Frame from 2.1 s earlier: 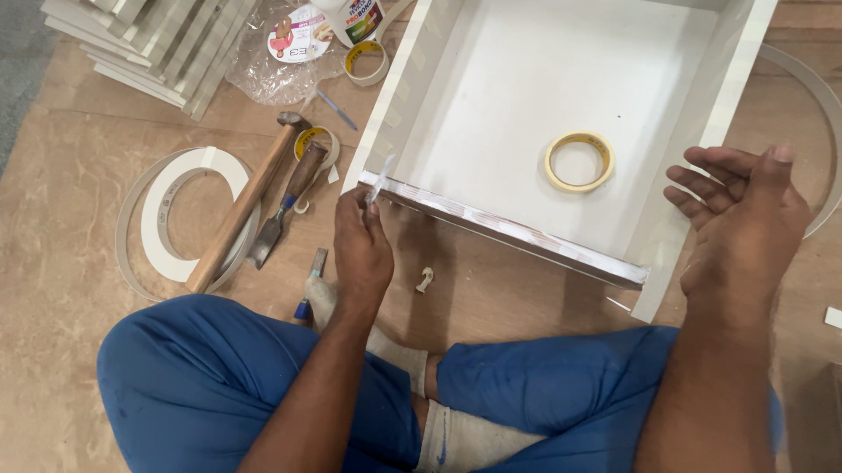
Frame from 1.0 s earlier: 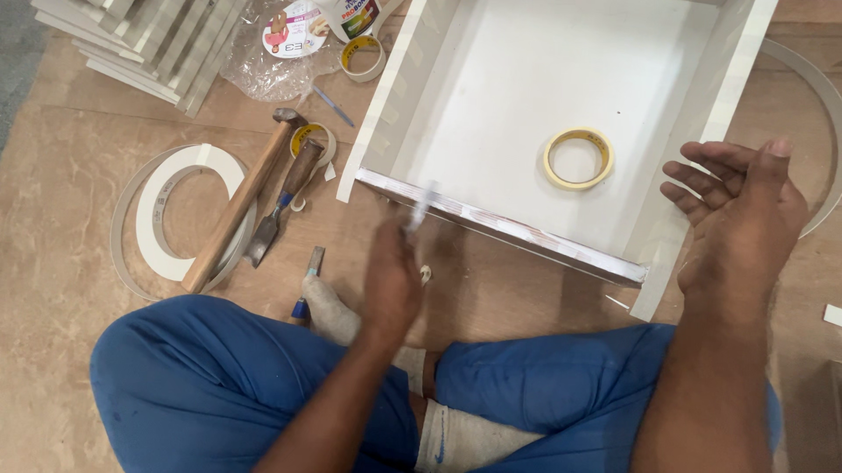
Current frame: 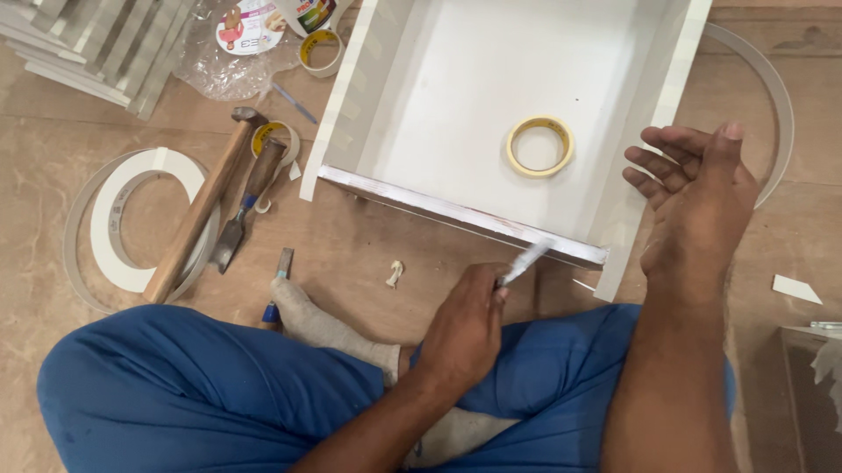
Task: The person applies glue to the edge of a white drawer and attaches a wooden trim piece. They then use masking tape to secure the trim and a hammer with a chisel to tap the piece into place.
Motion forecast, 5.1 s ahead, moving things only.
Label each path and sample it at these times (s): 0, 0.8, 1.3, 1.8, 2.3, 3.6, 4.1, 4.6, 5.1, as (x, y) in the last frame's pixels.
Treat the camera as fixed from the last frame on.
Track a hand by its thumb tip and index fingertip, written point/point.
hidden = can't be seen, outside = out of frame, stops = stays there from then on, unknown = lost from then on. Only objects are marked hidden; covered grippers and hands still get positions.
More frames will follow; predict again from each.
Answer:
flat glue spreader stick: (522, 264) (515, 236) (436, 221) (529, 261) (567, 272) outside outside outside outside
left hand: (497, 286)/(496, 275) (502, 264)/(494, 241) (435, 255)/(429, 230) (517, 296)/(518, 270) (551, 307)/(551, 277) outside outside outside (499, 380)/(488, 251)
right hand: (743, 125)/(669, 139) (747, 121)/(671, 134) (757, 120)/(675, 133) (762, 117)/(680, 129) (761, 112)/(676, 123) (701, 106)/(656, 132) (682, 110)/(647, 132) (724, 95)/(654, 99) (589, 204)/(519, 148)

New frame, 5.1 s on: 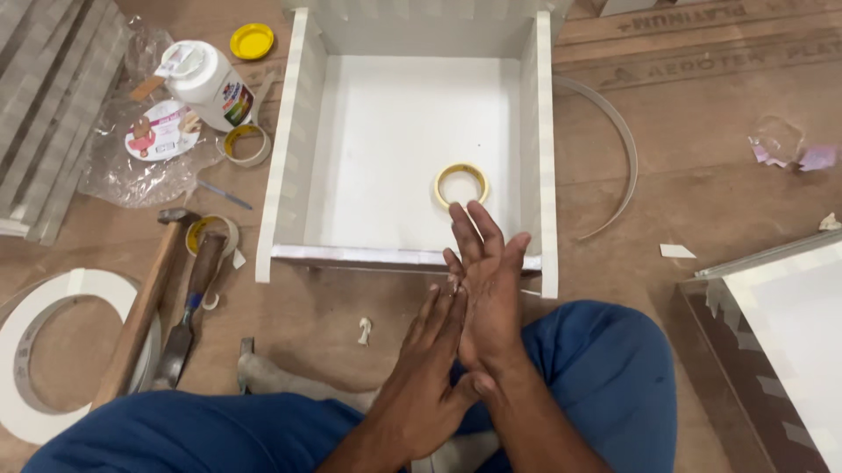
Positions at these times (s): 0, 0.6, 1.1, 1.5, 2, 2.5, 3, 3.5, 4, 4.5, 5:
white edge banding strip: (625, 134) (625, 134) (625, 134) (625, 134) (625, 134) (644, 142) (361, 267) (442, 285) (437, 297) (432, 287) (437, 258)
left hand: (493, 385)/(455, 288) (650, 447)/(613, 334) (590, 469)/(533, 336) (384, 298)/(399, 270) (522, 441)/(514, 370) (377, 300)/(367, 293) (239, 188)/(275, 178) (379, 327)/(383, 323) (295, 308)/(281, 312) (293, 290)/(292, 287) (280, 250)/(283, 248)
right hand: (530, 235)/(466, 203) (767, 294)/(685, 222) (635, 269)/(559, 219) (409, 364)/(397, 306) (596, 202)/(584, 163) (638, 208)/(654, 211) (557, 206)/(546, 203) (493, 291)/(485, 285) (577, 293)/(584, 296) (578, 289)/(573, 290) (590, 273)/(588, 275)

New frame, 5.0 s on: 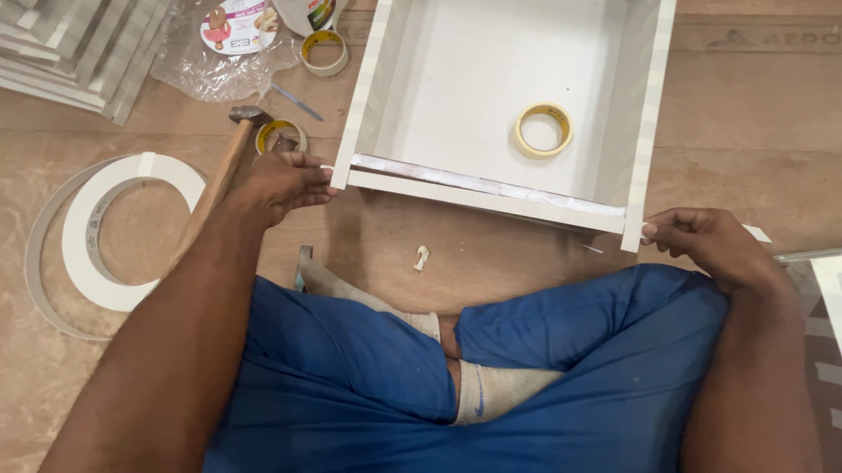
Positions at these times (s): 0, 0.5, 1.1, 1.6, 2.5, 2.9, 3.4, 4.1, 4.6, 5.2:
white edge banding strip: (484, 200) (489, 192) (490, 190) (483, 183) (487, 184) (488, 176) (482, 180) (486, 189) (489, 187) (493, 195)
left hand: (327, 171)/(328, 170) (331, 159)/(332, 156) (333, 155)/(335, 152) (368, 178)/(374, 152) (429, 215)/(435, 169) (396, 220)/(382, 158) (394, 217)/(390, 160) (367, 178)/(369, 170) (365, 173)/(371, 167) (454, 212)/(457, 178)
right hand: (649, 231)/(643, 234) (651, 226)/(648, 225) (653, 224)/(651, 225) (599, 223)/(604, 197) (464, 247)/(468, 191) (560, 243)/(611, 183) (548, 254)/(586, 193) (599, 216)/(602, 193) (602, 212)/(606, 196) (500, 224)/(506, 192)

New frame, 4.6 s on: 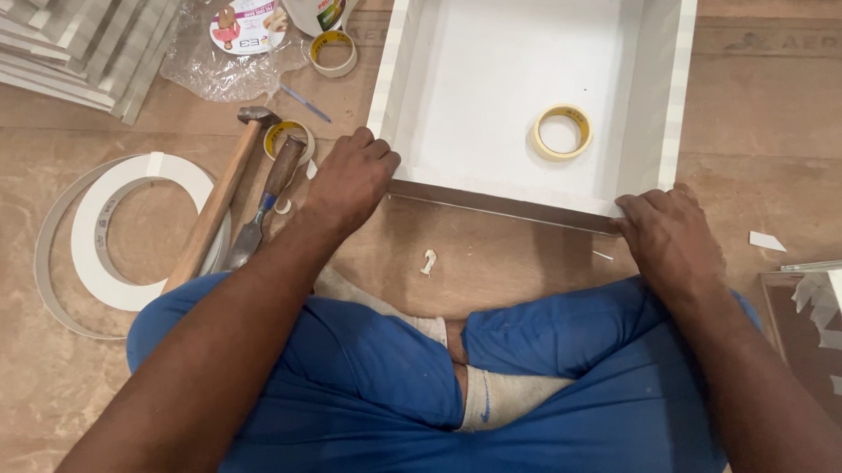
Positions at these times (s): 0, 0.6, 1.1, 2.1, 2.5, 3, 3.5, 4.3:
white edge banding strip: (507, 192) (510, 199) (510, 192) (512, 190) (510, 194) (515, 194) (529, 188) (495, 181)
cream masking tape roll: (562, 131) (562, 131) (562, 131) (562, 131) (562, 131) (562, 131) (562, 131) (447, 166)
left hand: (381, 173)/(386, 168) (467, 215)/(471, 181) (421, 234)/(425, 175) (406, 223)/(391, 160) (377, 174)/(389, 148) (375, 179)/(396, 150) (544, 141)/(521, 148) (455, 179)/(449, 178)
right hand: (617, 220)/(622, 203) (515, 229)/(522, 197) (511, 204)/(515, 184) (627, 227)/(642, 204) (637, 231)/(644, 209) (642, 231)/(651, 212) (656, 195)/(667, 204) (466, 131)/(468, 143)

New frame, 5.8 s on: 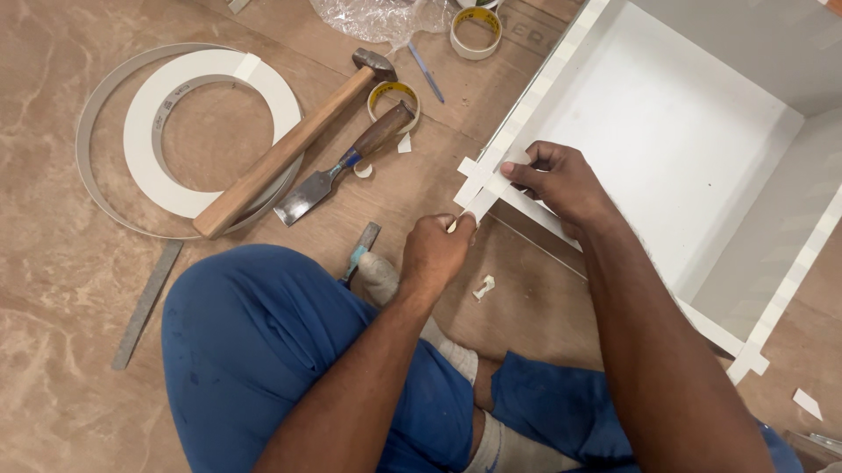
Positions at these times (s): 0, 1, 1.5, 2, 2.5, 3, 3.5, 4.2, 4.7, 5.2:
cream masking tape roll: (459, 225) (469, 222) (464, 245) (466, 251) (467, 252) (488, 267) (525, 244) (499, 261) (496, 269) (505, 284)
left hand: (470, 216)/(467, 243) (484, 205)/(481, 232) (484, 203)/(483, 226) (484, 204)/(481, 229) (479, 210)/(479, 233) (499, 222)/(504, 243) (532, 262)/(529, 256) (521, 227)/(513, 259) (522, 225)/(498, 206) (518, 244)/(518, 264)
right hand: (503, 168)/(515, 177) (505, 173)/(501, 178) (509, 170)/(502, 182) (484, 196)/(506, 184) (482, 200)/(505, 189) (497, 193)/(512, 179) (561, 211)/(562, 214) (534, 206)/(537, 215) (526, 226)/(544, 224) (520, 226)/(550, 215)

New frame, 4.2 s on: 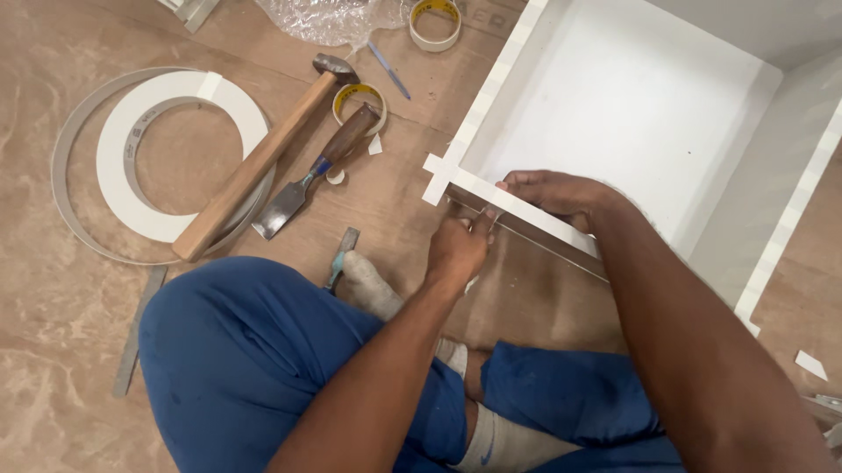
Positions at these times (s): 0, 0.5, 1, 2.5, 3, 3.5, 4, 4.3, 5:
cream masking tape roll: (476, 250) (477, 258) (488, 273) (506, 274) (508, 276) (518, 288) (552, 283) (554, 269) (535, 284)
left hand: (489, 213)/(486, 245) (490, 211)/(468, 196) (491, 230)/(495, 251) (524, 233)/(517, 261) (526, 233)/(520, 265) (529, 272)/(536, 288) (573, 270)/(567, 293) (560, 266)/(565, 287) (559, 243)/(553, 273)
right hand: (497, 190)/(502, 200) (491, 211)/(510, 207) (486, 212)/(514, 197) (540, 196)/(539, 197) (528, 228)/(554, 212) (541, 241)/(556, 202) (600, 211)/(602, 219) (577, 205)/(588, 217) (571, 238)/(584, 231)

